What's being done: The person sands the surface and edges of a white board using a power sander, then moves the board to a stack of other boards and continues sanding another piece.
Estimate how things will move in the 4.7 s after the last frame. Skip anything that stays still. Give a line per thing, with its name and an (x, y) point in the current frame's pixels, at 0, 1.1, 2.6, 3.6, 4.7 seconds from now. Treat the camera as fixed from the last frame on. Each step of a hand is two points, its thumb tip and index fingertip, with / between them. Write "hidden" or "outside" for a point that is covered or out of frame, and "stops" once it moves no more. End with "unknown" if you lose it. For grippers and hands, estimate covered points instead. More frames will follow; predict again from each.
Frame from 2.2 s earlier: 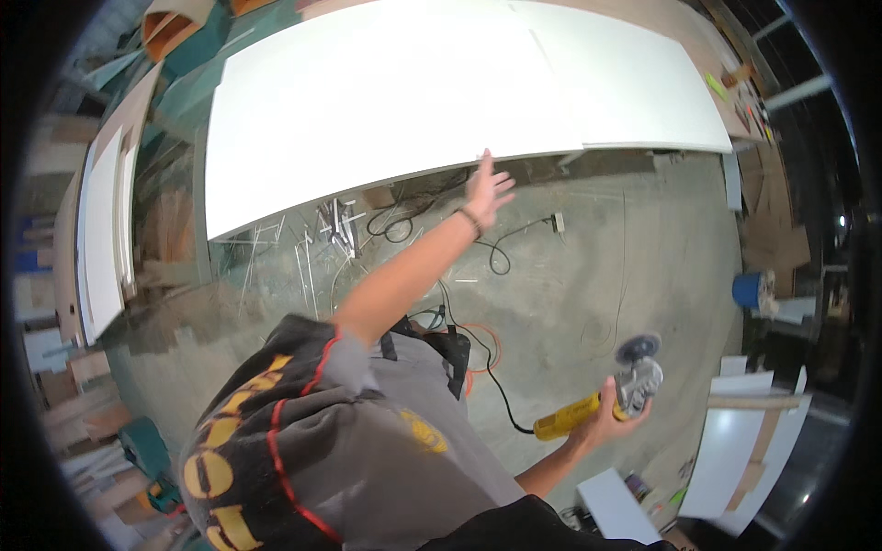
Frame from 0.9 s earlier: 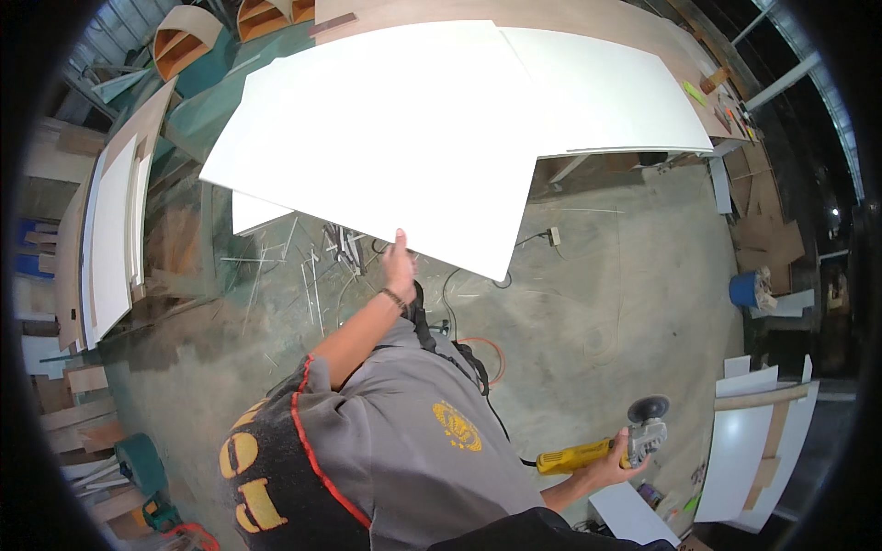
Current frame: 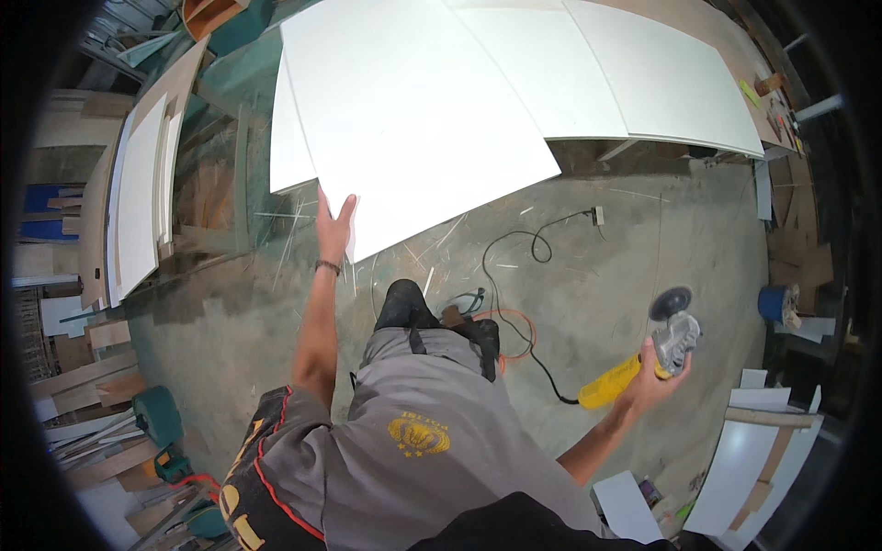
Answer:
yellow and grey power sander: (661, 351) (370, 290) (364, 288) (407, 274) (502, 251)
large white board: (407, 110) (426, 177) (424, 175) (415, 165) (409, 136)
left hand: (355, 197)/(325, 183) (379, 130)/(363, 99) (376, 132)/(361, 102) (372, 134)/(355, 104) (362, 137)/(355, 106)
right hand: (651, 343)/(683, 347) (358, 303)/(388, 279) (347, 305)/(382, 279) (385, 286)/(427, 265) (475, 258)/(523, 246)

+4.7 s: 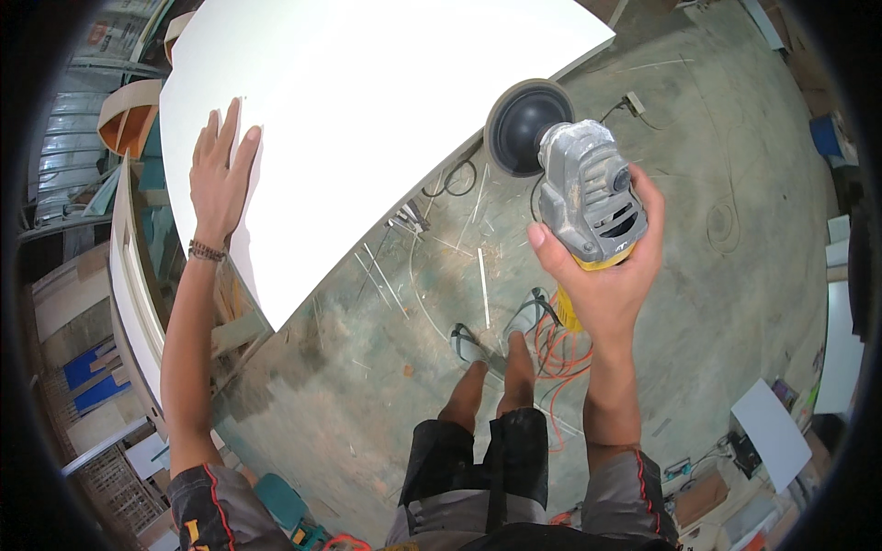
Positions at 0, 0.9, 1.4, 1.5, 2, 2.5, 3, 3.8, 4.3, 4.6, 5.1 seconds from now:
yellow and grey power sander: (584, 193) (687, 140) (540, 279) (464, 321) (376, 365) (379, 355) (379, 354) (464, 319) (646, 196) (654, 156) (666, 137)
large white board: (351, 103) (359, 91) (381, 120) (368, 132) (368, 147) (368, 146) (371, 149) (344, 124) (354, 89) stops
left hand: (259, 135)/(234, 104) (250, 136)/(231, 107) (270, 106)/(243, 86) (260, 114)/(234, 97) (260, 111)/(235, 94) (259, 111)/(233, 95) (264, 109)/(237, 91) (255, 115)/(233, 88) (248, 128)/(230, 102) (240, 138)/(225, 109) (240, 145)/(224, 115)
right hand: (537, 233)/(618, 165) (659, 147)/(701, 128) (503, 311)/(580, 250) (439, 354)/(498, 290) (371, 393)/(385, 349) (372, 381)/(393, 333) (373, 382)/(397, 330) (425, 352)/(501, 287) (602, 227)/(674, 169) (618, 195)/(678, 131) (632, 171)/(688, 114)

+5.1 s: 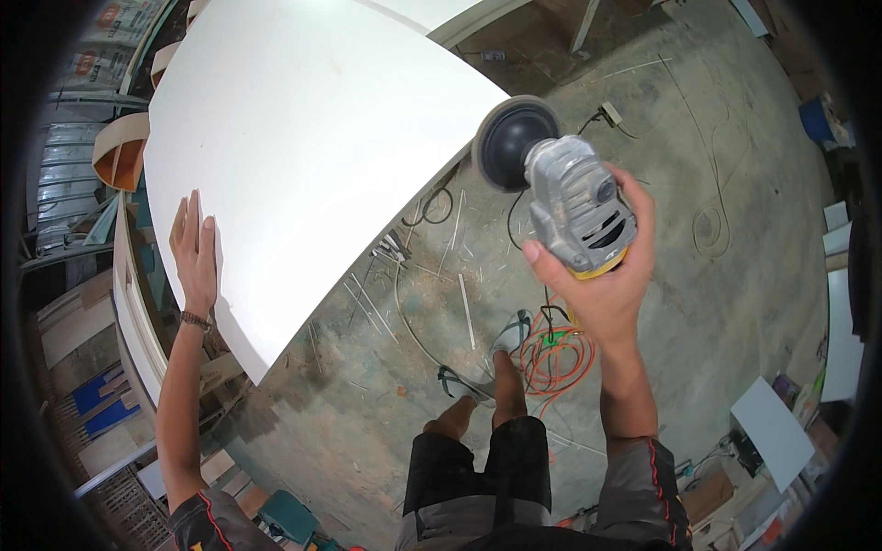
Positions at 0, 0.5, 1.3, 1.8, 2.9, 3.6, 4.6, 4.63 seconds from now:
yellow and grey power sander: (576, 202) (590, 190) (586, 191) (695, 296) (778, 461) outside (403, 403) (380, 399)
large white board: (300, 152) (300, 152) (300, 152) (264, 123) (207, 224) (236, 143) (253, 154) (252, 155)
right hand: (533, 247)/(606, 168) (547, 231)/(616, 157) (542, 230)/(610, 157) (664, 320)/(723, 272) (781, 465)/(811, 430) outside/(754, 515) (366, 413)/(448, 377) (350, 412)/(419, 375)

